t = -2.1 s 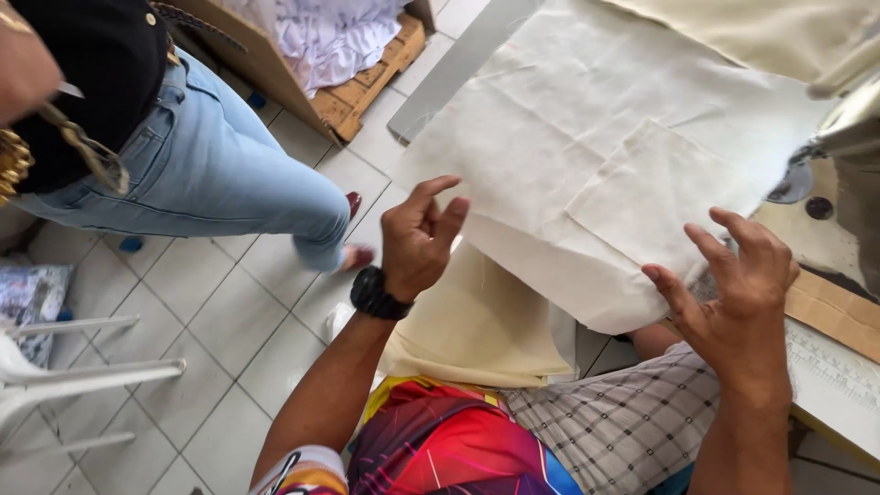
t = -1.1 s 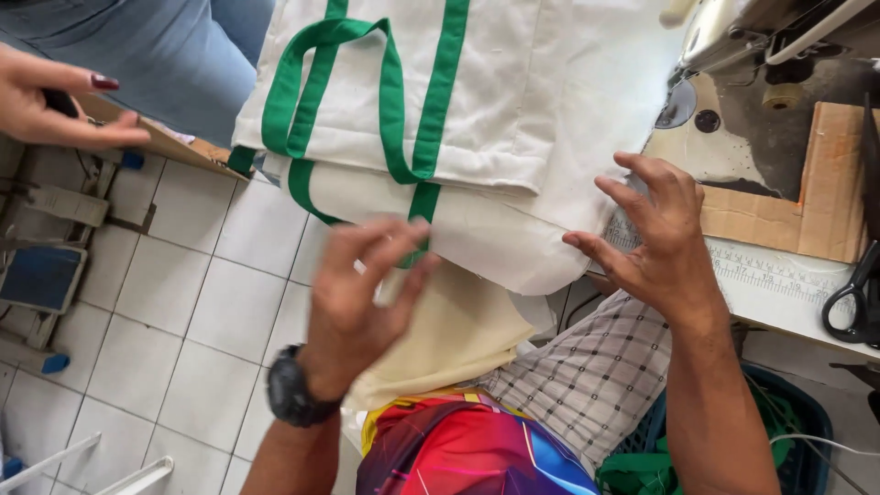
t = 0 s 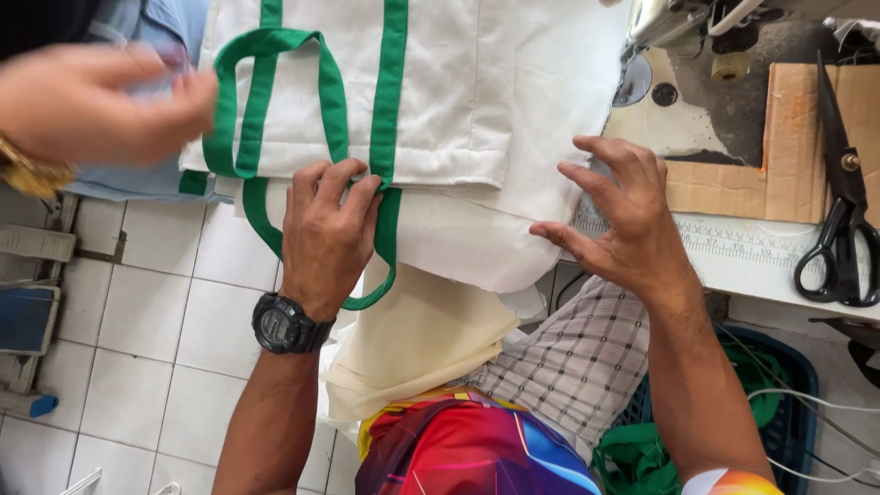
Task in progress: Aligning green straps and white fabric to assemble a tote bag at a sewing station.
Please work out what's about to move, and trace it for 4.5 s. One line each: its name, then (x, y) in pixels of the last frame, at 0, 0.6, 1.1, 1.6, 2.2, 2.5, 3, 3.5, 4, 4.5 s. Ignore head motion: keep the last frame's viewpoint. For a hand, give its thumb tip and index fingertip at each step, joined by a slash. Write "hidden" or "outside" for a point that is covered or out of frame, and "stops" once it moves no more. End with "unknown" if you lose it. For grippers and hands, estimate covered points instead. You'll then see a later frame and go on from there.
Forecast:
white tote bag with green straps: (355, 89) (346, 104) (334, 95) (365, 69) (358, 105) (343, 109) (332, 122) (304, 119) (330, 90) (335, 106)
left hand: (373, 190)/(372, 179) (294, 86)/(314, 54) (399, 160)/(390, 134) (383, 187)/(403, 146) (435, 216)/(423, 182) (468, 226)/(459, 196) (519, 209)/(476, 155) (503, 206)/(460, 155) (450, 155)/(410, 111) (458, 158)/(417, 112)
right hand: (533, 233)/(562, 169) (404, 69)/(438, 81) (401, 42)/(434, 48) (435, 33)/(454, 57) (440, 66)/(465, 82) (437, 75)/(459, 85) (445, 107)/(472, 98) (447, 38)/(449, 34) (455, 5)/(473, 10) (469, 3)/(483, 7)

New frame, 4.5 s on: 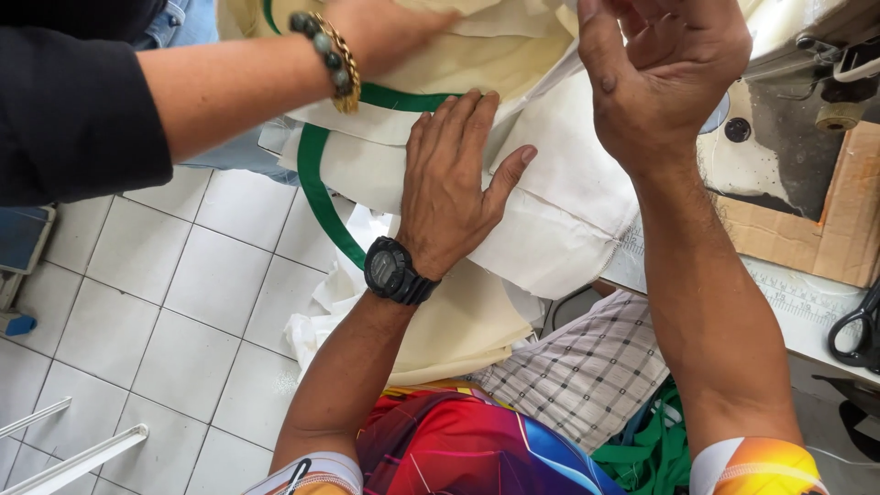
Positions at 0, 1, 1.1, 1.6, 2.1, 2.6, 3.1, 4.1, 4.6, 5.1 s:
white tote bag with green straps: (419, 76) (411, 74) (409, 76) (402, 81) (390, 83) (398, 76) (420, 75) (421, 78) (413, 81) (400, 81)
left hand: (526, 153)/(492, 99) (522, 158)/(491, 104) (523, 159)/(493, 108) (527, 167)/(501, 125) (525, 166)/(498, 123) (523, 164)/(498, 108) (518, 162)/(495, 114) (518, 163)/(503, 129) stops
right hand: outside/(610, 1) (574, 28)/(555, 36) (563, 33)/(546, 41) (558, 38)/(541, 46) (542, 43)/(528, 49) (485, 88)/(482, 44) (523, 67)/outside (533, 45)/(516, 2) (535, 54)/(514, 6) (536, 55)/(519, 8)

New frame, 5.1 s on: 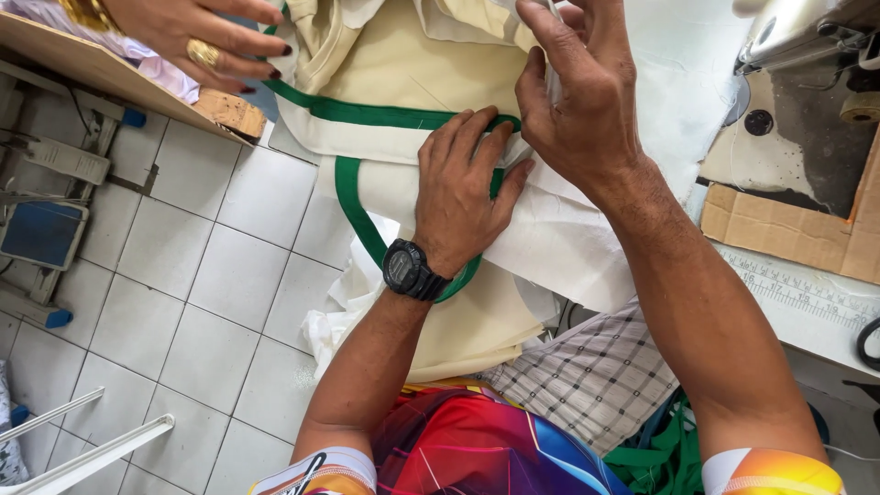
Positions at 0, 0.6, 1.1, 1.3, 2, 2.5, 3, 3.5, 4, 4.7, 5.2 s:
white tote bag with green straps: (406, 80) (404, 77) (406, 75) (406, 74) (429, 70) (409, 73) (410, 55) (409, 51) (407, 68) (407, 72) (408, 78)
left hand: (525, 161)/(509, 125) (525, 162)/(508, 127) (525, 162)/(509, 126) (525, 164)/(509, 126) (508, 127)/(498, 105) (507, 130)/(498, 111) (507, 123)/(501, 102) (500, 130)/(497, 118) (499, 130)/(497, 110) (446, 124)/(446, 107) (331, 74)/(314, 43)
right hand: (543, 50)/(522, 3) (546, 39)/(527, 0) (545, 40)/(526, 2) (547, 39)/(528, 1) (543, 38)/(529, 1) (540, 44)/(528, 3) (563, 29)/outside (550, 52)/(530, 16) (557, 42)/(528, 2) (551, 46)/(525, 6) (550, 41)/(525, 6)

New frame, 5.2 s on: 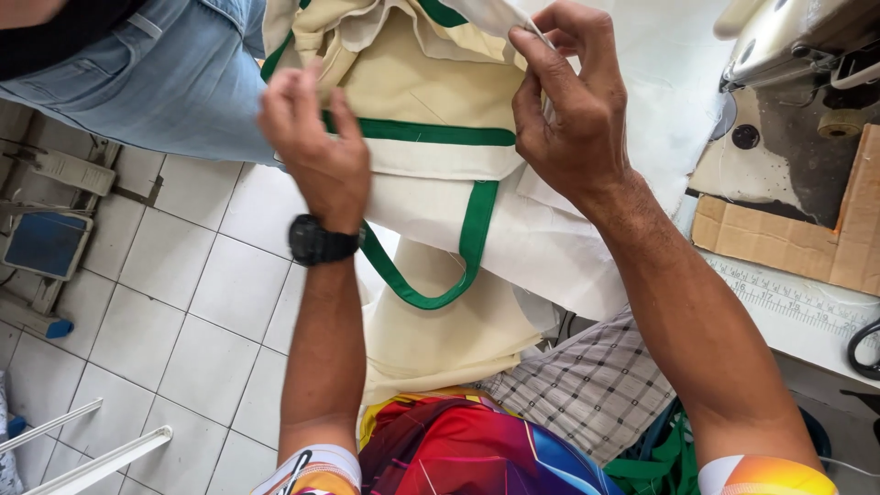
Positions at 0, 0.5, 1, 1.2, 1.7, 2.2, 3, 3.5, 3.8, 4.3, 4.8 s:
white tote bag with green straps: (406, 94) (407, 99) (406, 98) (409, 98) (411, 97) (408, 96) (388, 118) (385, 110) (395, 108) stops
left hand: (332, 90)/(317, 60) (314, 84)/(313, 88) (325, 82)/(344, 85) (315, 94)/(345, 100) (326, 80)/(318, 89) (322, 80)/(304, 99) (313, 96)/(310, 92) (312, 104)/(311, 103) (318, 92)/(327, 116) (312, 93)/(317, 88) (327, 89)/(333, 101)
right hand: (541, 59)/(516, 27) (538, 63)/(516, 26) (535, 61)/(516, 24) (534, 61)/(518, 25) (529, 60)/(518, 23) (531, 61)/(517, 24) (330, 60)/(301, 63) (341, 20)/(340, 13) (351, 52)/(351, 50) (357, 42)/(365, 47) (358, 55)/(321, 35)

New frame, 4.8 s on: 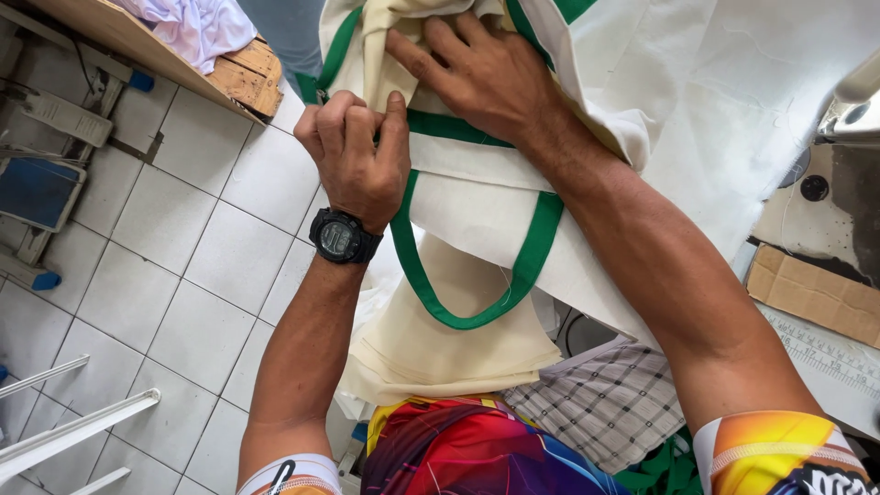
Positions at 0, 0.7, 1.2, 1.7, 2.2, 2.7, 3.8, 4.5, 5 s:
white tote bag with green straps: (461, 117) (461, 110) (460, 104) (462, 104) (467, 97) (522, 70) (504, 74) (467, 89) (465, 91)
left hand: (391, 91)/(396, 105) (382, 95)/(399, 139) (366, 78)/(395, 103) (385, 68)/(400, 83) (397, 62)/(422, 92) (457, 18)/(478, 57) (442, 45)/(428, 52) (407, 40)/outside outside
right hand: (421, 52)/(389, 29) (434, 40)/outside (431, 36)/outside (434, 29)/(435, 19) (463, 14)/outside outside outside (469, 40)/(438, 31) (441, 45)/(421, 35)

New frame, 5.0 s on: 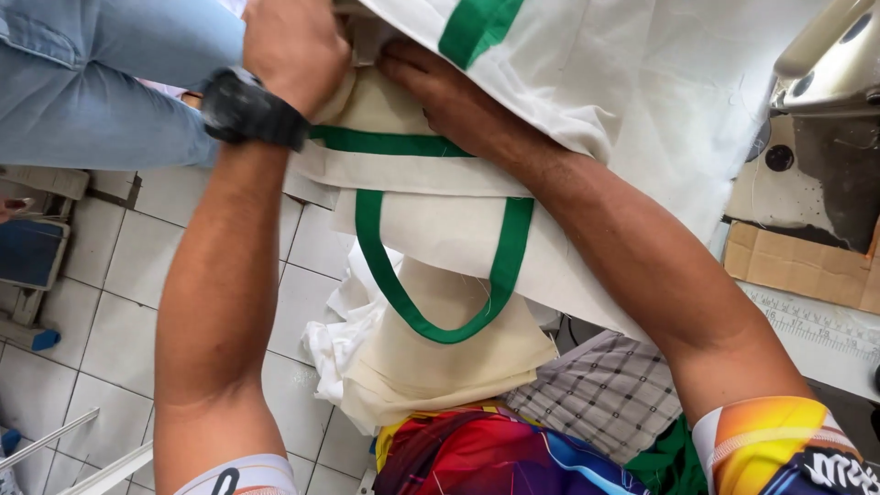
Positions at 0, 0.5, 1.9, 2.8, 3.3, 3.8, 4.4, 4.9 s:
white tote bag with green straps: (419, 110) (419, 111) (419, 114) (420, 112) (450, 135) stops
left hand: (325, 27)/(321, 25) (301, 19)/(316, 4) (330, 86)/(299, 95) (427, 164)/(408, 159) (334, 158)/(314, 115) (436, 169)/(453, 97) outside unknown
right hand: (385, 70)/(366, 61) (412, 88)/(378, 82) (404, 92)/(382, 75) (420, 110)/(393, 93) (501, 229)/(497, 176) (607, 230)/(630, 195) (622, 233)/(637, 209) (618, 233)/(634, 208)

